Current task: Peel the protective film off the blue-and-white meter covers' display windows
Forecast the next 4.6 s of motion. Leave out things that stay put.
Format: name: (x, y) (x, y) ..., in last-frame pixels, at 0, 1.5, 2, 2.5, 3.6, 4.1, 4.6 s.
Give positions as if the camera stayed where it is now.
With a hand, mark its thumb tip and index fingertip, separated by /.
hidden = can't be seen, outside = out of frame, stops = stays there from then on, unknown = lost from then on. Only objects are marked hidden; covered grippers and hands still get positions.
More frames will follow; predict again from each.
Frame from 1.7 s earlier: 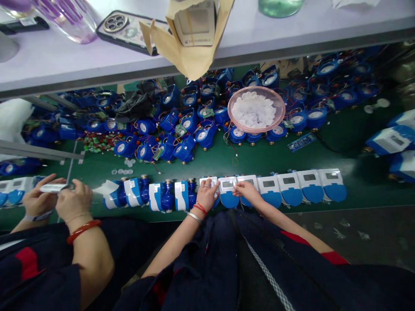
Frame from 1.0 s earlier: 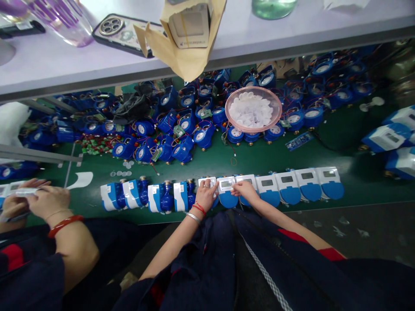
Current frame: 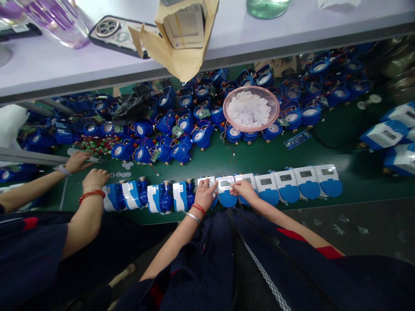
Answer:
white-framed display window film: hidden (222, 210) (202, 243) (177, 298) (260, 214) (254, 184) (250, 179)
left hand: (216, 192)/(218, 181) (168, 202)/(174, 192) unknown
right hand: (231, 185)/(231, 188) (231, 210)/(221, 197) (213, 237)/(201, 223) (187, 272)/(181, 266) (278, 222)/(273, 213) (260, 184)/(262, 186) (254, 181)/(255, 183)

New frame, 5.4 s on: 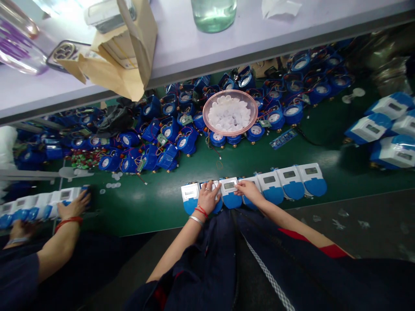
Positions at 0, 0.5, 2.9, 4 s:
white-framed display window film: hidden hidden (230, 244) (271, 201)
left hand: (219, 195)/(222, 184) (220, 195)/(222, 184) (189, 216)/(198, 208) (262, 195)/(260, 195)
right hand: (235, 186)/(236, 188) (234, 186)/(235, 189) (237, 245)/(228, 229) (321, 223)/(315, 220)

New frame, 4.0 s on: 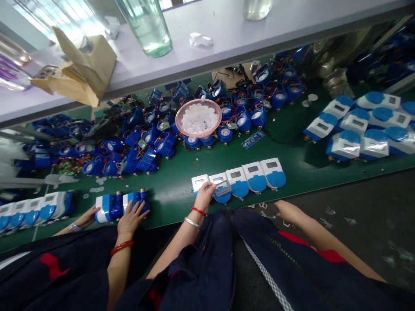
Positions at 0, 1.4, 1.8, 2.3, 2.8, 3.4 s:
white-framed display window film: (220, 187) (216, 178) (216, 177) (217, 177) (218, 179) (211, 196)
left hand: (217, 184)/(217, 185) (208, 187)/(210, 177) (208, 187)/(210, 177) (208, 187)/(210, 177) (211, 188)/(209, 179) (195, 223)/(199, 213)
right hand: (273, 208)/(269, 206) (223, 179)/(224, 181) (223, 179)/(224, 181) (222, 178)/(223, 182) (222, 185)/(227, 190) (209, 227)/(198, 214)

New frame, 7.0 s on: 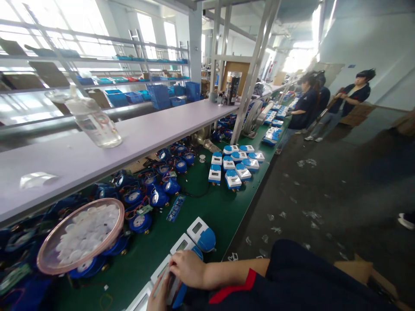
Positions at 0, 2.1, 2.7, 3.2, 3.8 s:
white-framed display window film: (172, 287) (158, 284) (162, 280) (160, 276) (160, 276)

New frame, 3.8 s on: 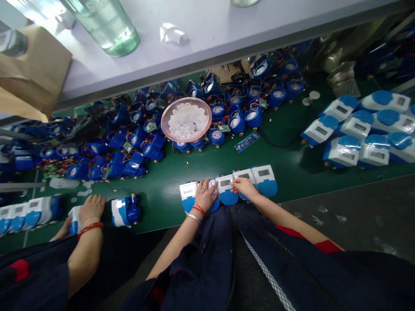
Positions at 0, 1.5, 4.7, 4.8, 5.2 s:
white-framed display window film: hidden hidden (270, 248) (268, 239) (263, 203)
left hand: (217, 192)/(218, 181) (218, 193)/(219, 182) (269, 245)/(259, 240) (264, 236)/(257, 233) (261, 200)/(254, 201)
right hand: (231, 184)/(231, 185) (228, 182)/(233, 188) (319, 284)/(316, 283) (314, 279)/(311, 273) (273, 204)/(269, 205)

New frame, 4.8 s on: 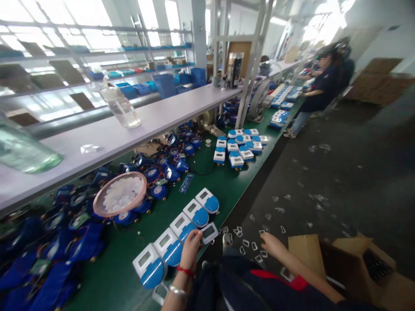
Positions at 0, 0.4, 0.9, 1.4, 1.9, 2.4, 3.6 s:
white-framed display window film: (208, 232) (200, 212) (194, 210) (190, 206) stops
left hand: (202, 231)/(202, 235) (196, 211)/(195, 216) (188, 211)/(190, 214) (186, 217)/(183, 209) (185, 216)/(183, 208) (185, 216)/(183, 207) (188, 212)/(186, 207)
right hand: (261, 243)/(258, 240) (203, 208)/(205, 211) (196, 205)/(198, 206) (194, 201)/(196, 202) (194, 202)/(195, 203) (194, 203)/(195, 203) (197, 208)/(201, 208)

